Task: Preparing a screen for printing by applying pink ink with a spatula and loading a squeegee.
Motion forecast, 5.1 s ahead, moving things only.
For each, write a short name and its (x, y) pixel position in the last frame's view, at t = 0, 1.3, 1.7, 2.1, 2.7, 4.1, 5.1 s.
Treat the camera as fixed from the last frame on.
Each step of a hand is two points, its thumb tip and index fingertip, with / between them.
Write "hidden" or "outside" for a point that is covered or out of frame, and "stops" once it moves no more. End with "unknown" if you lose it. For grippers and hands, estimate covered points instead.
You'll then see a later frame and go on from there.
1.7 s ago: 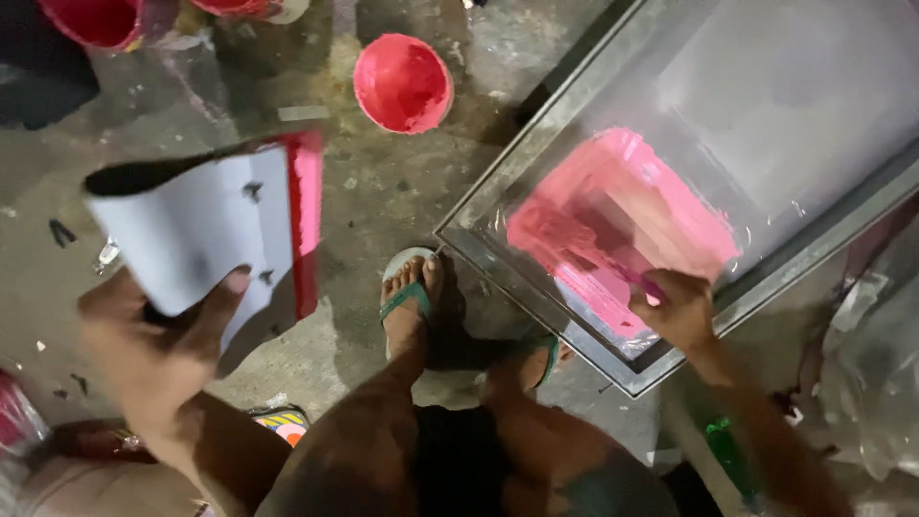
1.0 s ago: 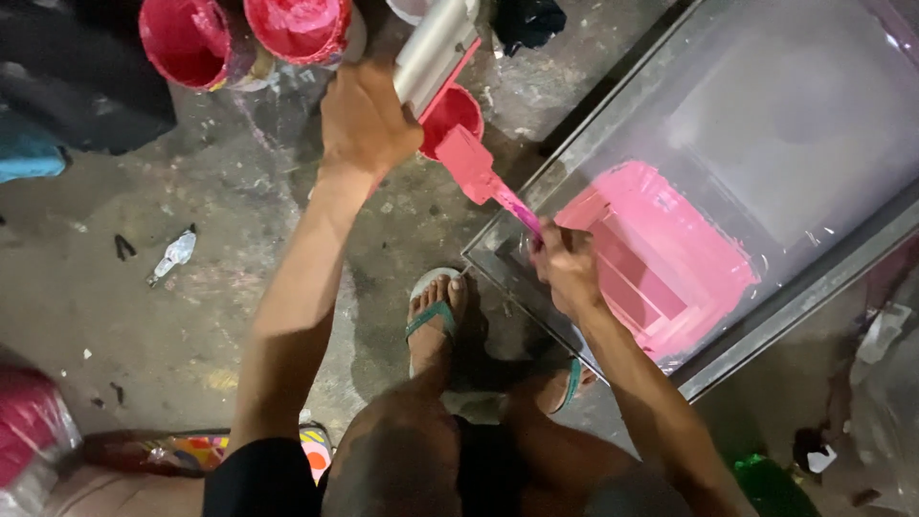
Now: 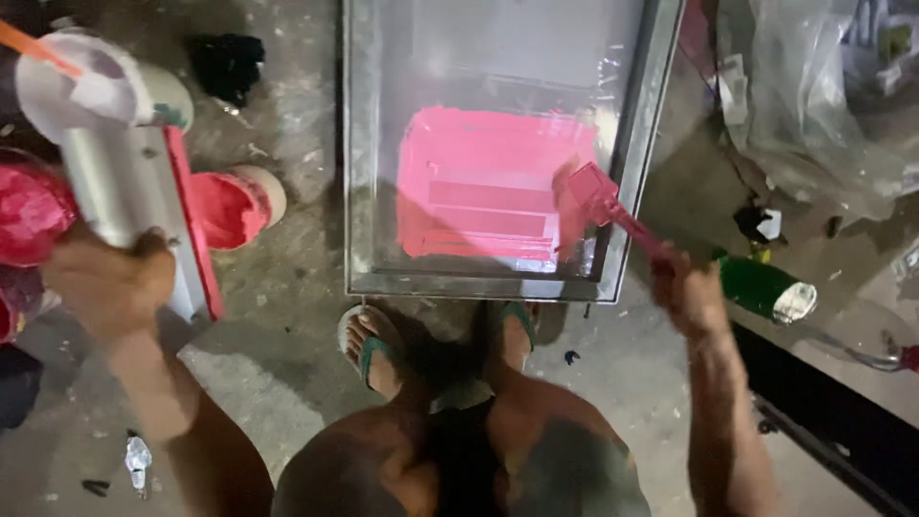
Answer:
metal squeegee with red blade: (146, 208) (121, 267) (161, 319) (163, 338) (152, 220) (150, 187) (152, 207)
ink-covered spatula with magenta handle: (615, 210) (576, 178) (506, 158) (460, 156) (300, 220) (310, 222) (645, 168)
left hand: (149, 233)/(130, 240) (145, 294)/(91, 274) (179, 344)/(159, 343) (182, 361)/(163, 377) (180, 269)/(147, 264) (169, 230)/(138, 221) (164, 225)/(136, 222)
right hand: (664, 261)/(644, 266) (656, 182)/(646, 191) (566, 147)/(570, 171) (519, 138)/(529, 164) (373, 251)/(392, 239) (374, 223)/(389, 259) (704, 206)/(692, 208)

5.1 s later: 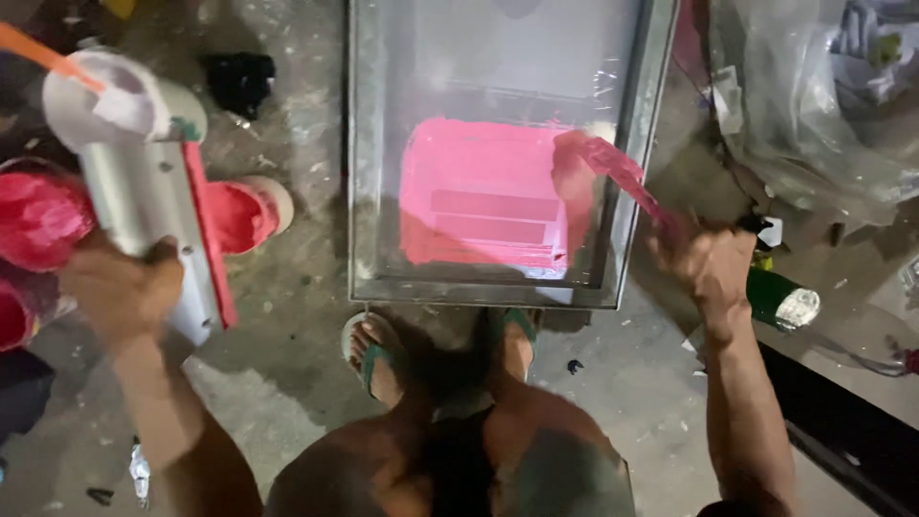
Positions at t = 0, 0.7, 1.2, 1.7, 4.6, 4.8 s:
metal squeegee with red blade: (158, 223) (168, 225) (168, 231) (158, 227) hidden (165, 287)
ink-covered spatula with magenta handle: (629, 181) (633, 133) (621, 120) (585, 124) (584, 267) (560, 265)
left hand: (169, 240)/(143, 237) (185, 221)/(132, 230) (184, 230)/(155, 255) (178, 239)/(141, 248) unknown
right hand: (688, 217)/(676, 219) (784, 176)/(742, 152) (756, 115)/(723, 118) (638, 163)/(671, 162) (719, 323)/(678, 297) (696, 318)/(659, 300)

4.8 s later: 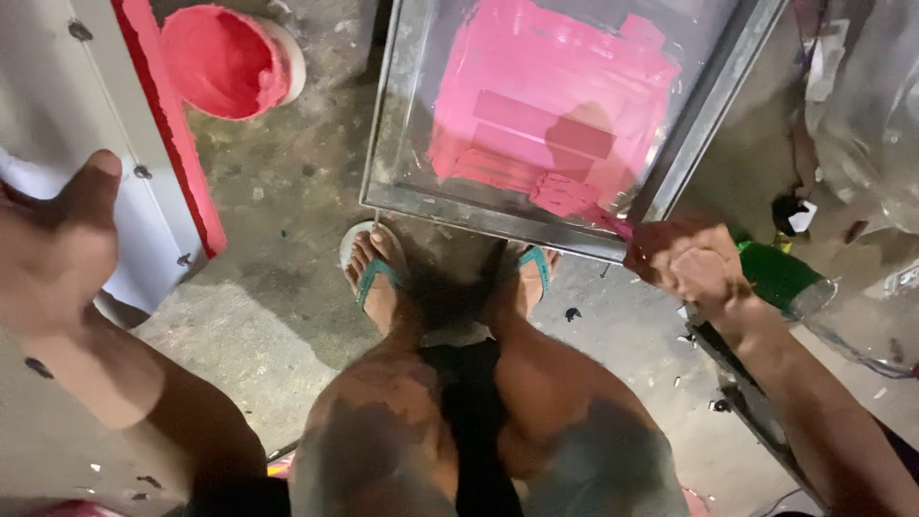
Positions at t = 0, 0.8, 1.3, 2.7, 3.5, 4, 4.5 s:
metal squeegee with red blade: (108, 136) (40, 192) outside (171, 62) (163, 57) (180, 58) (166, 59)
ink-covered spatula with magenta handle: (589, 208) (520, 185) (503, 178) (549, 145) (626, 222) (512, 193) (466, 182)
left hand: (93, 154)/(46, 132) (52, 217)/outside (15, 226)/outside (159, 66)/(99, 30) (153, 61)/(69, 22) (168, 58)/(89, 32) (161, 66)/(85, 13)
right hand: (720, 292)/(690, 267) (647, 263)/(624, 237) (542, 227)/(562, 224) (613, 205)/(619, 209) (747, 234)/(689, 248) (617, 259)/(607, 252) (465, 229)/(504, 254)

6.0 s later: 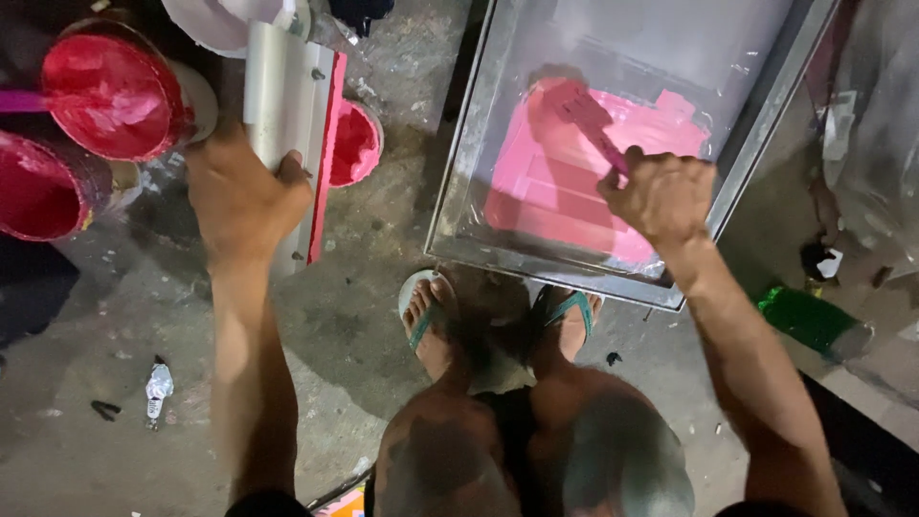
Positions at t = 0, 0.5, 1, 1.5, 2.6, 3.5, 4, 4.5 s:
metal squeegee with red blade: (294, 132) (285, 125) (289, 180) (281, 115) (294, 98) (306, 80) (304, 75) (270, 104)
ink-covered spatula with magenta handle: (596, 129) (623, 94) (580, 86) (431, 169) (407, 165) (416, 192) (432, 206) (548, 174)
left hand: (290, 157)/(258, 143) (293, 156)/(269, 124) (307, 202)/(272, 195) (293, 170)/(256, 132) (307, 176)/(266, 155) (327, 151)/(280, 127) (330, 147)/(283, 123) (254, 105)/(193, 63)
right hand: (624, 186)/(640, 183) (760, 107)/(760, 111) (631, 122)/(686, 117) (495, 171)/(499, 211) (459, 220)/(482, 210) (465, 244)/(480, 233) (484, 250)/(509, 259) (612, 238)/(596, 238)

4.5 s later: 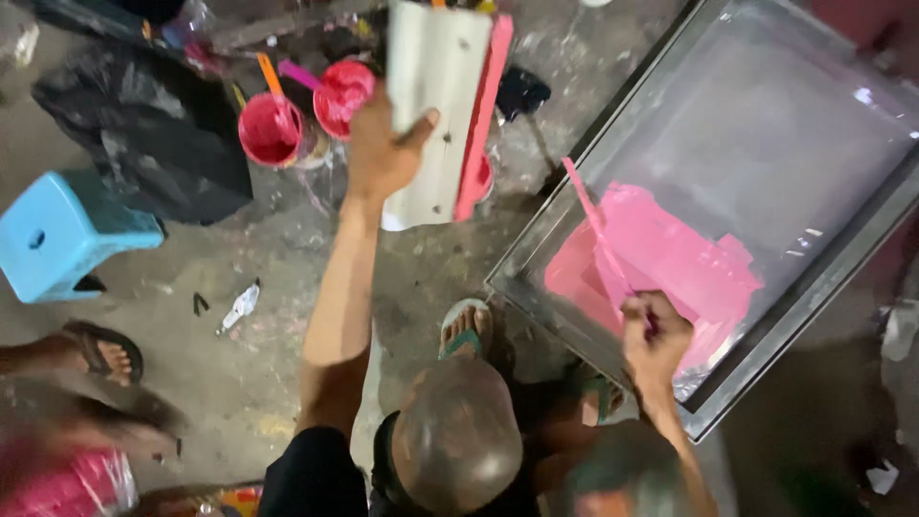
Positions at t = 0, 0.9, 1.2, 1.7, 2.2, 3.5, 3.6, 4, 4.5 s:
metal squeegee with red blade: (445, 115) outside outside outside outside (703, 69) (698, 83) (662, 133) (591, 47)
ink-covered spatula with magenta handle: (603, 241) (754, 220) (741, 227) (839, 260) (814, 290) (811, 288) (810, 282) (830, 243) (835, 270)
left hand: (438, 110)/(418, 81) outside outside outside outside (690, 65)/(646, 60) (681, 87)/(649, 54) (640, 133)/(624, 80) (570, 48)/(549, 16)
right hand: (639, 310)/(626, 305) (763, 322)/(757, 321) (756, 330)/(753, 333) (837, 387)/(819, 373) (852, 406)/(863, 404) (847, 402)/(839, 411) (847, 397)/(837, 399) (861, 370)/(843, 374) (844, 405)/(835, 397)

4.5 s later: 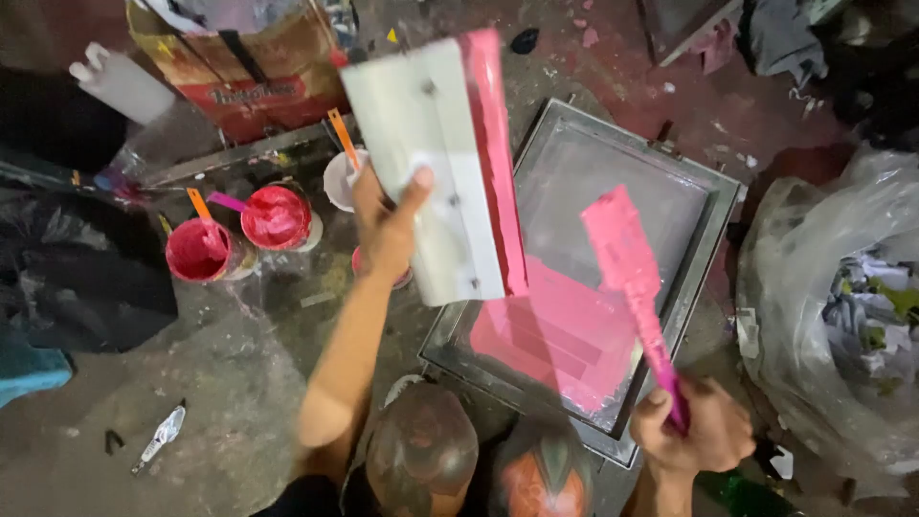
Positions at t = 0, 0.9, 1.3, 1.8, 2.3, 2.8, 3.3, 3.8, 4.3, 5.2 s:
metal squeegee with red blade: (442, 172) (475, 191) (507, 232) (391, 249) (369, 242) (368, 241) (368, 167) (391, 175) (398, 184) (461, 243)
ink-covered spatula with magenta handle: (640, 294) (595, 321) (619, 299) (573, 274) (429, 303) (442, 315) (587, 316) (591, 328) (582, 329) (582, 315)
left hand: (424, 176)/(414, 154) (457, 197)/(446, 178) (488, 237)/(474, 188) (377, 264)/(347, 234) (363, 258)/(348, 242) (361, 254)/(343, 238) (341, 176)/(328, 156) (371, 185)/(353, 163) (396, 207)/(359, 170) (461, 276)/(420, 229)
right hand: (668, 389)/(672, 387) (630, 396)/(635, 401) (649, 379)/(650, 382) (607, 334)/(600, 345) (469, 318)/(468, 340) (478, 335)/(477, 356) (614, 396)/(625, 395) (616, 401)/(638, 407) (623, 398)/(631, 395) (612, 396)/(626, 394)

